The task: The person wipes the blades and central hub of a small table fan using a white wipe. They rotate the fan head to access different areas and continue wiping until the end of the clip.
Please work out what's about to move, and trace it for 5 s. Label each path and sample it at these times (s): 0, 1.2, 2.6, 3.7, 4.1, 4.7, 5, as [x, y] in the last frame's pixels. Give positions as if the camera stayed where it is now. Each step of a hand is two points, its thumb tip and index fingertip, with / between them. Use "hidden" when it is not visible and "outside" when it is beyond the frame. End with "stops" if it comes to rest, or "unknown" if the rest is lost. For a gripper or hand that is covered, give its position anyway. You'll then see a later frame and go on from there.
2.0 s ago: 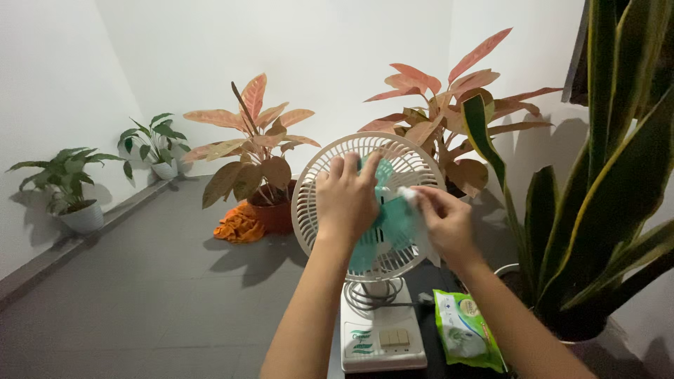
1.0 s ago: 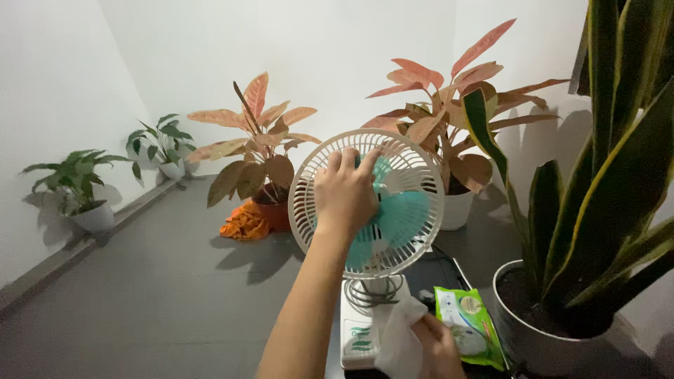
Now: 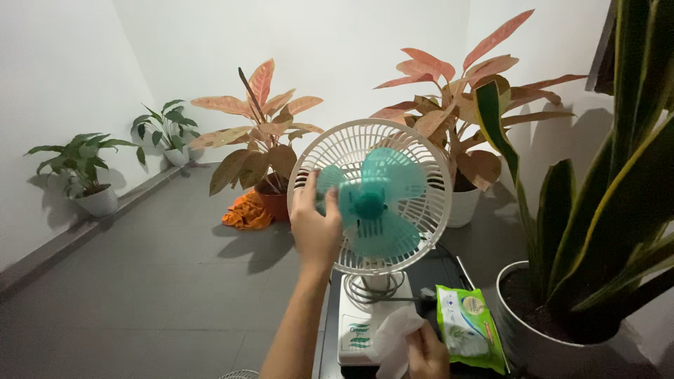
white wipe: [394, 337] [400, 328] [384, 211] [376, 200] [377, 193] [376, 199] [380, 208]
teal table fan blades: [370, 202] [364, 198] [362, 202] [359, 197] [359, 189] [360, 194] [363, 200]
left hand: [332, 187]/[315, 168] [366, 243]/[358, 243] [364, 242]/[354, 243] [405, 304]/[350, 266] [389, 294]/[359, 270] [358, 239]/[354, 233] [361, 245]/[357, 241]
right hand: [410, 329]/[406, 318] [413, 325]/[412, 311] [393, 219]/[394, 208] [392, 212]/[380, 198] [393, 204]/[379, 191] [396, 209]/[384, 195] [399, 220]/[385, 204]

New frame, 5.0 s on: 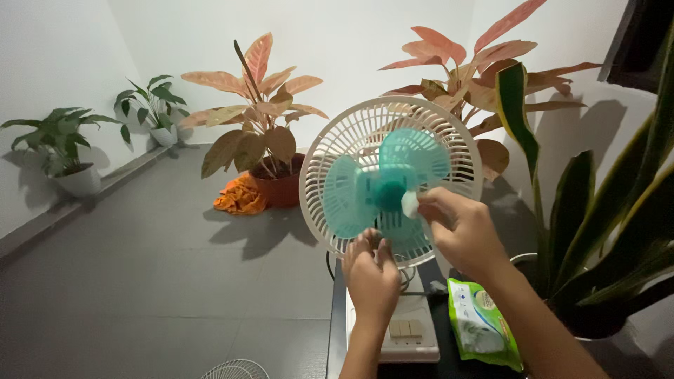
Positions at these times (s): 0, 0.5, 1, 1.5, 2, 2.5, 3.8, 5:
white wipe: [410, 203] [434, 211] [436, 211] [404, 205] [428, 213] [416, 210] [405, 206] [434, 219]
right hand: [432, 217]/[416, 198] [446, 217]/[446, 205] [447, 222]/[447, 208] [416, 216]/[414, 202] [441, 225]/[436, 211] [427, 222]/[427, 213] [414, 214]/[415, 206] [446, 229]/[446, 219]

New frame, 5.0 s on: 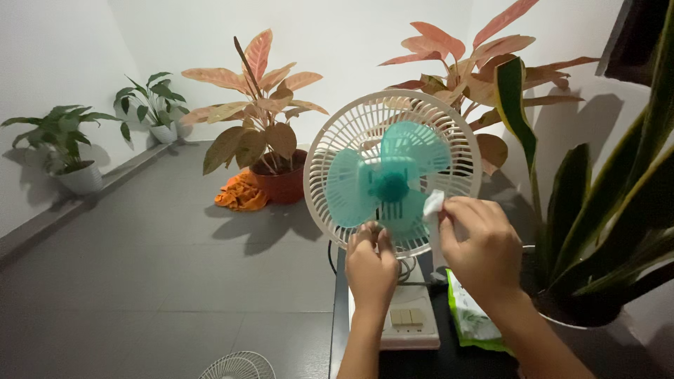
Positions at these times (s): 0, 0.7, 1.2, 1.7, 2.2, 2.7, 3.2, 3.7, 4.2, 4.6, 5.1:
white wipe: [434, 207] [433, 208] [406, 196] [425, 201] [433, 208] [403, 196] [425, 199] [425, 207] [406, 195] [441, 218] [412, 196]
right hand: [446, 217]/[445, 207] [445, 215]/[444, 207] [415, 204]/[415, 196] [437, 211]/[436, 199] [444, 215]/[444, 205] [411, 203]/[413, 195] [434, 206]/[437, 196] [433, 209]/[436, 201] [412, 201]/[413, 195] [449, 217]/[453, 207] [420, 207]/[424, 197]

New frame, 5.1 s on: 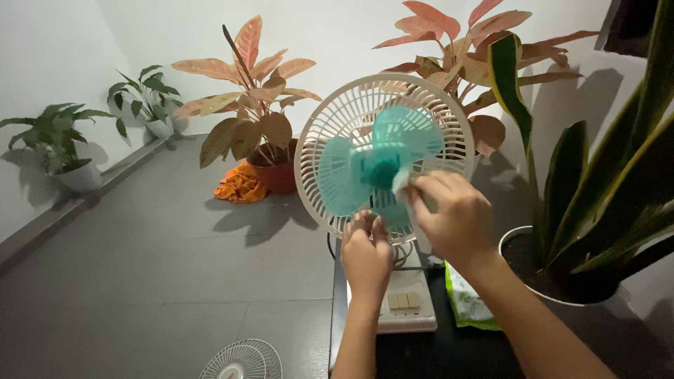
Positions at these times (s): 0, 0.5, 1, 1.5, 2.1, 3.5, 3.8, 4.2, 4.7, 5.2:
white wipe: [401, 182] [435, 219] [404, 181] [423, 201] [443, 202] [441, 197] [435, 214] [436, 212] [427, 230] [421, 223]
left hand: [377, 219]/[374, 218] [378, 220]/[376, 219] [380, 220]/[377, 217] [378, 219]/[372, 216] [384, 232]/[379, 226] [409, 165]/[403, 163] [410, 166]/[404, 166] [412, 167]/[405, 167] [415, 171]/[409, 158] [420, 237]/[423, 242]
right hand: [410, 193]/[413, 183] [446, 221]/[450, 212] [414, 190]/[415, 175] [430, 195]/[436, 183] [447, 201]/[448, 189] [449, 187]/[446, 179] [444, 198]/[441, 189] [447, 208]/[445, 192] [444, 208]/[442, 204] [427, 214]/[438, 208]

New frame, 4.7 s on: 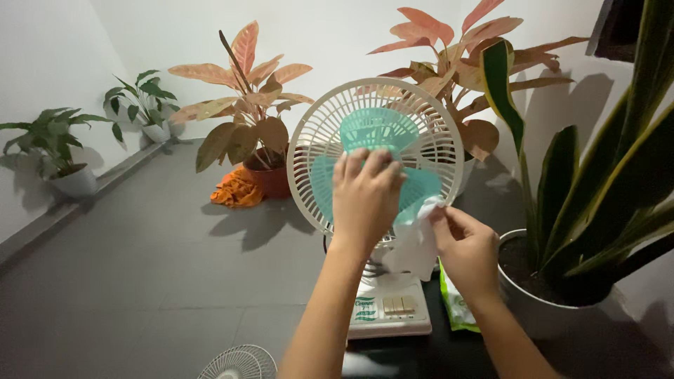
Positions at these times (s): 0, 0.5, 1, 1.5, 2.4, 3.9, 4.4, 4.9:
white wipe: [418, 234] [412, 228] [394, 233] [382, 227] [377, 231] [323, 205] [332, 221] [361, 240]
left hand: [404, 176]/[399, 163] [411, 242]/[414, 246] [386, 234]/[397, 233] [385, 230]/[390, 229] [384, 233]/[386, 228] [327, 216]/[330, 204] [341, 230]/[344, 226] [390, 246]/[391, 242]
right hand: [434, 213]/[433, 208] [418, 219]/[429, 213] [417, 223]/[417, 220] [409, 219]/[417, 218] [393, 211]/[403, 218] [395, 213]/[397, 216] [395, 212]/[400, 224] [399, 211]/[398, 211]

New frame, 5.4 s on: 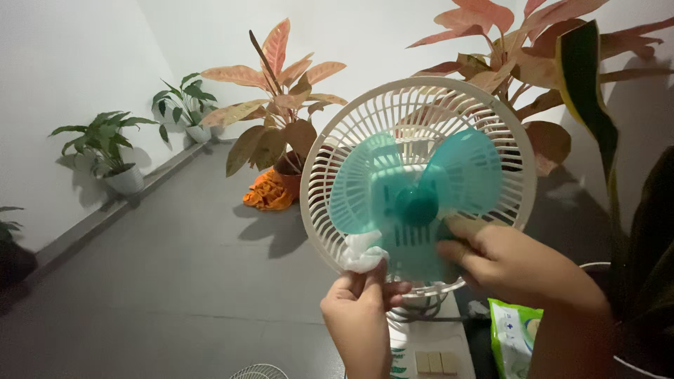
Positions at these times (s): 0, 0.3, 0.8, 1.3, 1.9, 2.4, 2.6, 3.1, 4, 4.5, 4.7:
white wipe: [362, 253] [364, 259] [386, 275] [357, 241] [395, 275] [347, 248] [355, 254] [380, 244] [394, 249] [396, 241] [393, 252]
left hand: [377, 262]/[380, 261] [385, 270]/[388, 266] [420, 280]/[423, 274] [370, 261]/[376, 247] [435, 288]/[442, 280] [368, 257]/[371, 250] [388, 272]/[389, 262] [402, 248]/[412, 250] [415, 253]/[421, 265] [413, 236]/[428, 248] [414, 255]/[425, 266]
right hand: [436, 252]/[438, 244] [439, 252]/[446, 246] [434, 251]/[442, 251] [438, 245]/[446, 240] [434, 244]/[441, 243] [433, 244]/[438, 233] [440, 242]/[440, 234] [467, 224]/[466, 207] [474, 222]/[467, 199] stops

